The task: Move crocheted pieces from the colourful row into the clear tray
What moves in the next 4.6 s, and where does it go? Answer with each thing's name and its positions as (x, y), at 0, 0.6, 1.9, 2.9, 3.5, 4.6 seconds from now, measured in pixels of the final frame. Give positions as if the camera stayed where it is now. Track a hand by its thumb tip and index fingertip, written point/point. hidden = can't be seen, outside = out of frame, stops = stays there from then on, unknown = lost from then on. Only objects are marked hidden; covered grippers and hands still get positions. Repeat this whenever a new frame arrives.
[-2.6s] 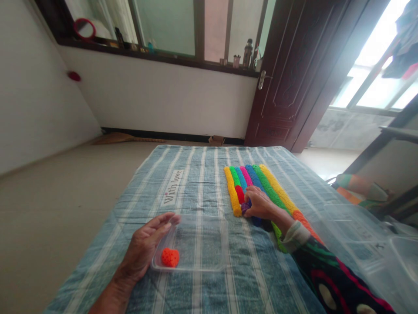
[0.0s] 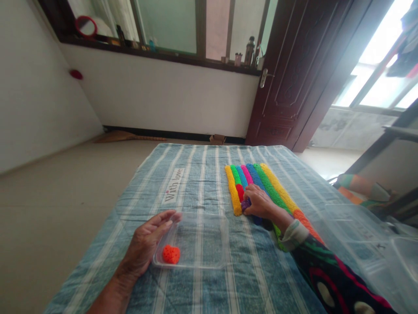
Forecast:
purple crocheted stack: (246, 204) (248, 202) (186, 263) (184, 261) (185, 257) (185, 257)
right hand: (245, 213)/(246, 203) (246, 208)/(248, 201) (195, 258)/(181, 262) (195, 256)/(170, 261) (198, 242)/(182, 241) (238, 231)/(234, 233)

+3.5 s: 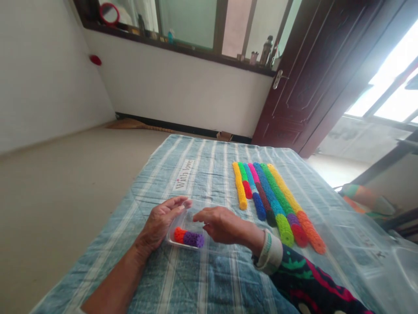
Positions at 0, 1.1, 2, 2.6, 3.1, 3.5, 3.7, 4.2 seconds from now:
right hand: (206, 226)/(192, 224) (242, 222)/(238, 224) (239, 223)/(240, 231) stops

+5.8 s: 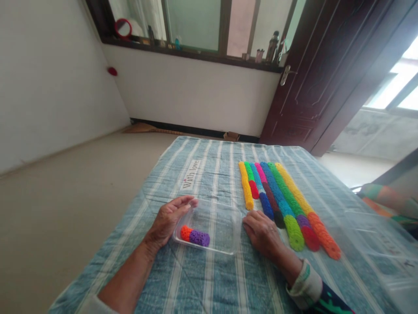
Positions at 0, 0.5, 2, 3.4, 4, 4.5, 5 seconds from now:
right hand: (245, 221)/(245, 229) (245, 220)/(246, 230) (256, 197)/(250, 183) (256, 195)/(252, 183) (257, 195)/(254, 186) stops

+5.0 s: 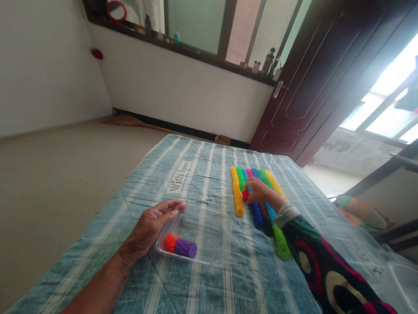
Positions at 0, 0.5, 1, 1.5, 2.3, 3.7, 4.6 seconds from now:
red crocheted stack: (246, 194) (227, 218) (206, 258) stops
right hand: (247, 202)/(245, 194) (229, 224)/(226, 218) (211, 252)/(202, 257) (211, 257)/(192, 255) (206, 242)/(188, 244) (186, 253)/(178, 247) (242, 214)/(239, 201)

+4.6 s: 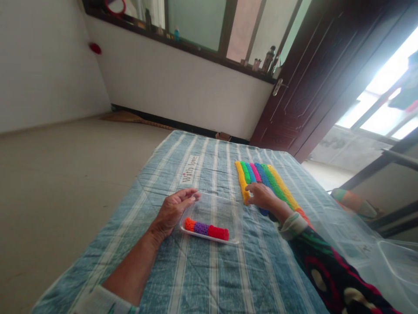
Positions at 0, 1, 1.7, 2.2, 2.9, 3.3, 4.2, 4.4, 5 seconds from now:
yellow crocheted piece: (246, 200) (247, 201) (247, 201) (215, 216) (194, 222) (194, 219) (194, 216) stops
right hand: (248, 202)/(245, 191) (248, 203)/(246, 196) (250, 202)/(247, 199) (218, 214)/(217, 215) (198, 215)/(194, 224) (201, 214)/(193, 220) (246, 189)/(240, 186) (251, 195)/(245, 191) (248, 198)/(245, 193)

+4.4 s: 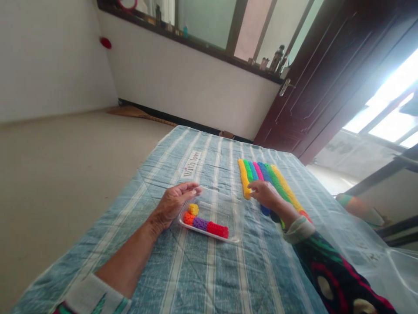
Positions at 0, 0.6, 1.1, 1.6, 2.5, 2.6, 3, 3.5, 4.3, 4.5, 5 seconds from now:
yellow crocheted piece: (247, 194) (247, 193) (247, 193) (247, 195) (204, 216) (202, 216) (200, 214) stops
right hand: (253, 194)/(247, 189) (249, 197)/(246, 191) (250, 196)/(248, 192) (251, 197)/(248, 195) (207, 216)/(201, 218) (205, 216)/(200, 218) (202, 212)/(202, 217) (201, 213)/(194, 213) (209, 207)/(199, 202) (238, 190)/(233, 185) (246, 192)/(244, 184)

